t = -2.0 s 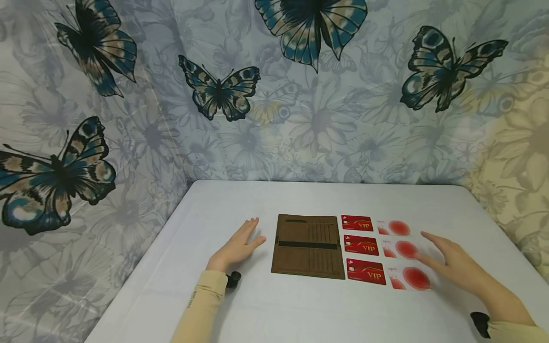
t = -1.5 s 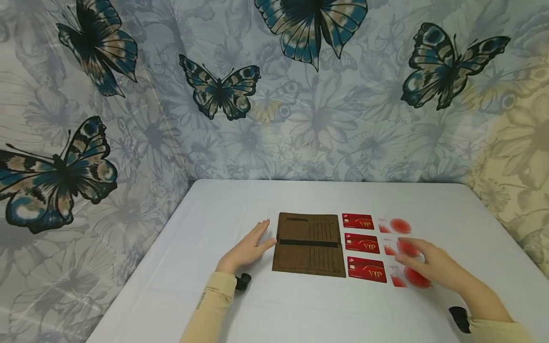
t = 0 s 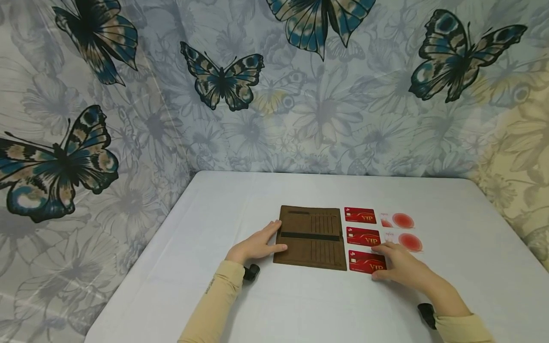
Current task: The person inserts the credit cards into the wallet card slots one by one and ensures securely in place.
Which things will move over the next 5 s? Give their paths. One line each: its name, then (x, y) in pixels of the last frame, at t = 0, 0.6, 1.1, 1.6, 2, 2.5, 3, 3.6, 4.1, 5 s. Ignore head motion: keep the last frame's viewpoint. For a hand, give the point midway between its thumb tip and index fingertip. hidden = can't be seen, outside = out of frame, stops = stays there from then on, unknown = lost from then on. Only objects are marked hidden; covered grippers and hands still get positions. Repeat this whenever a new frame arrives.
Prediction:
red VIP card: (367, 262) (367, 262) (367, 263) (368, 262) (368, 263) (371, 264) (371, 261) (356, 249) (334, 246) (329, 248)
right hand: (379, 266) (382, 268) (383, 269) (384, 268) (387, 263) (391, 261) (392, 258) (376, 246) (353, 241) (346, 242)

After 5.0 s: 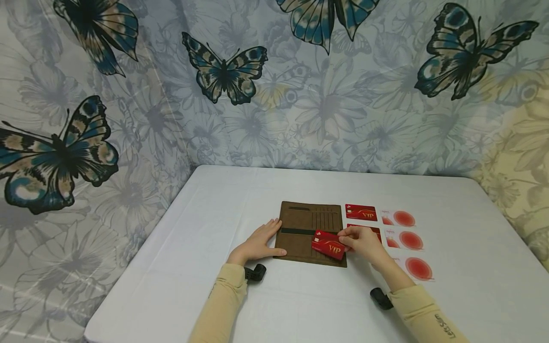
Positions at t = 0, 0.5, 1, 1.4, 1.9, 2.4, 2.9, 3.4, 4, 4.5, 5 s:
red VIP card: (329, 245) (329, 249) (326, 248) (325, 247) (323, 247) (319, 247) stops
right hand: (347, 239) (346, 242) (341, 240) (339, 239) (335, 239) (328, 238) (327, 240) (332, 242) (339, 253) (335, 257) (330, 256)

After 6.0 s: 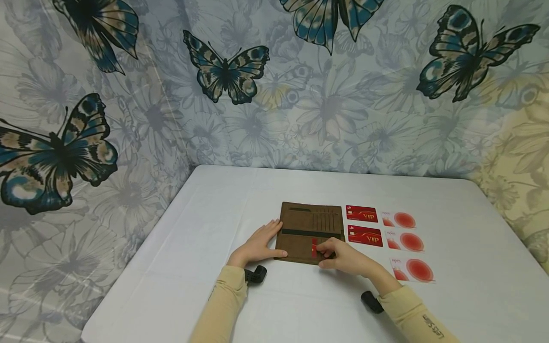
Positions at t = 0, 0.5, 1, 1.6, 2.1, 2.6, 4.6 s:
right hand: (324, 258) (323, 260) (324, 257) (354, 257) (388, 256) (417, 255) (427, 270)

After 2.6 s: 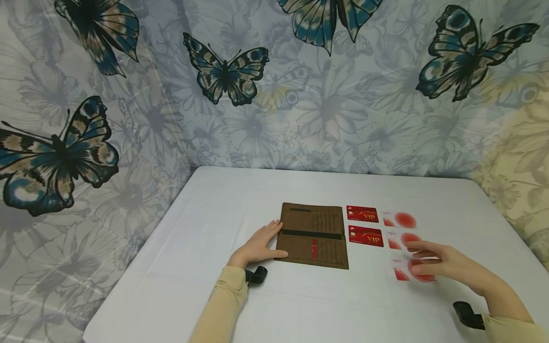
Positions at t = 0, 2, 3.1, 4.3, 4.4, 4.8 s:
white card with red circle: (414, 270) (414, 270) (412, 271) (375, 248) (370, 246) (351, 242)
right hand: (417, 255) (428, 270) (429, 266) (393, 244) (388, 242) (370, 238)

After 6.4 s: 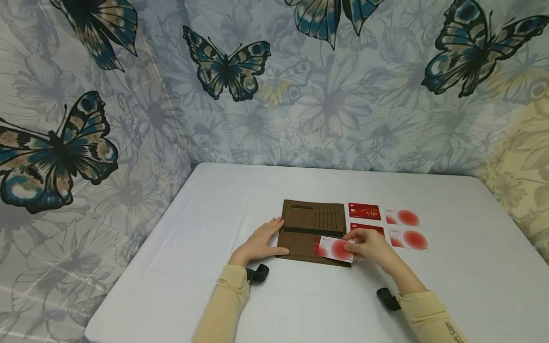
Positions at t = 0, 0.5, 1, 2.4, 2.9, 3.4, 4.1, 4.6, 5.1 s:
right hand: (351, 244) (349, 245) (345, 244) (336, 243) (339, 244) (345, 249) (346, 256) (344, 256) (341, 256)

